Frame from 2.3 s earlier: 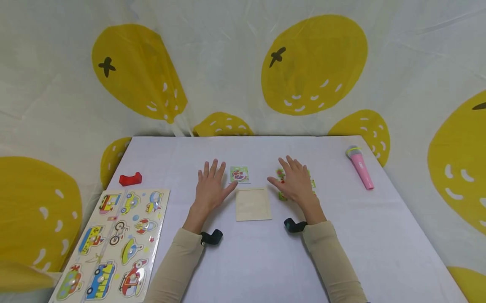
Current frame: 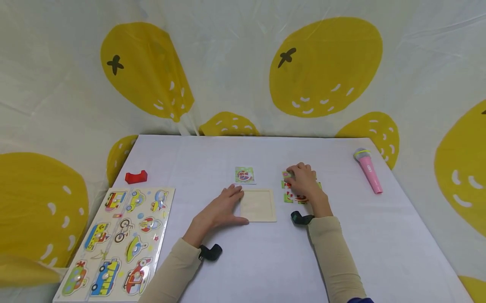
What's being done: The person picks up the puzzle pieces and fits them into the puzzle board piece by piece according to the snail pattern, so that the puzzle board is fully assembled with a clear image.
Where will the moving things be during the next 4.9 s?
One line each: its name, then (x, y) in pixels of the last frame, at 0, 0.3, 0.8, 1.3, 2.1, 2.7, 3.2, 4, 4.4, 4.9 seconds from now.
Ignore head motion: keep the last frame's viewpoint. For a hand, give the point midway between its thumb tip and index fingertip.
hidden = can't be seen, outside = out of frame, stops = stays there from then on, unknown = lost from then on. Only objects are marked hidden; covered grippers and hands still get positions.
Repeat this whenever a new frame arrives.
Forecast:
green corner puzzle piece: (287, 174) (287, 175) (287, 174) (287, 173) (267, 181) (251, 193) (247, 194) stops
right hand: (291, 175) (291, 175) (291, 175) (291, 172) (271, 179) (257, 190) (253, 193) (254, 196) (254, 196) (258, 189)

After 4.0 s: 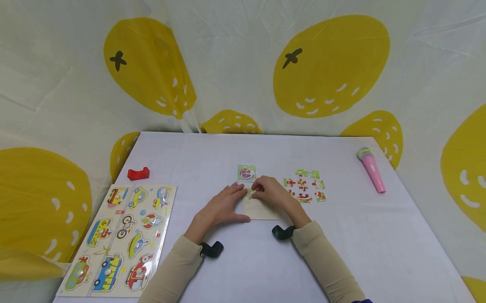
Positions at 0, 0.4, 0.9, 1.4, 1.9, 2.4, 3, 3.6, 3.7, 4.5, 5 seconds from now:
right hand: (257, 194) (256, 194) (260, 187) (272, 176) (289, 169) (300, 168) (309, 171) stops

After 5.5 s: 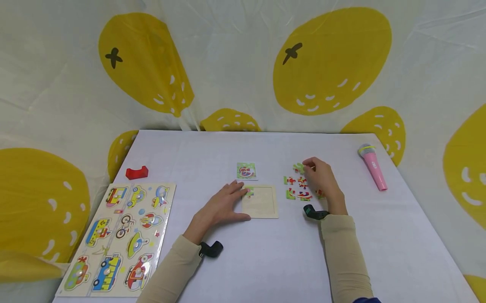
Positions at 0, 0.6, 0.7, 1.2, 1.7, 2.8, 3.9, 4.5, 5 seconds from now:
green edge puzzle piece: (299, 167) (289, 168) (287, 169) (273, 177) (261, 184) (257, 190) stops
right hand: (310, 166) (299, 167) (296, 168) (282, 175) (271, 182) (266, 188) (265, 190) (265, 190) (272, 178)

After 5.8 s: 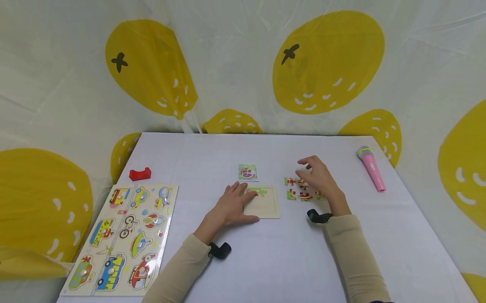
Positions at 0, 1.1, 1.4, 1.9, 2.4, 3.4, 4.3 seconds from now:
green and white corner puzzle piece: hidden (316, 171) (316, 171) (315, 170) (310, 168) (277, 183) (268, 191)
right hand: (303, 168) (319, 172) (319, 172) (322, 168) (318, 167) (285, 182) (276, 190)

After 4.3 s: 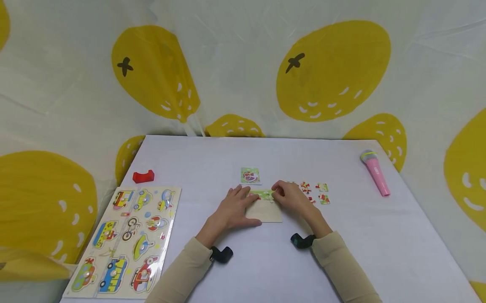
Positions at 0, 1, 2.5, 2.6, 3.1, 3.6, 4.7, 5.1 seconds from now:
green and red edge puzzle piece: (293, 185) (293, 185) (293, 185) (292, 184) (293, 184) (293, 184) (261, 196) (256, 200)
right hand: (278, 194) (274, 197) (298, 183) (298, 183) (300, 185) (301, 184) (272, 194) (263, 200)

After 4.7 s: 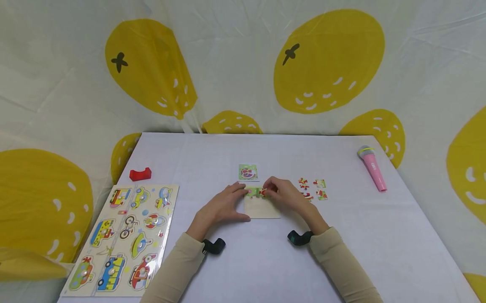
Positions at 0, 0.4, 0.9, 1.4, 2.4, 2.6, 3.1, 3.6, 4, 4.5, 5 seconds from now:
green and red edge puzzle piece: (260, 193) (254, 197) stops
right hand: (270, 192) (262, 198) (259, 199) (258, 202) (274, 186) (282, 181) (300, 176) (308, 179) (308, 181) (307, 180) (308, 175)

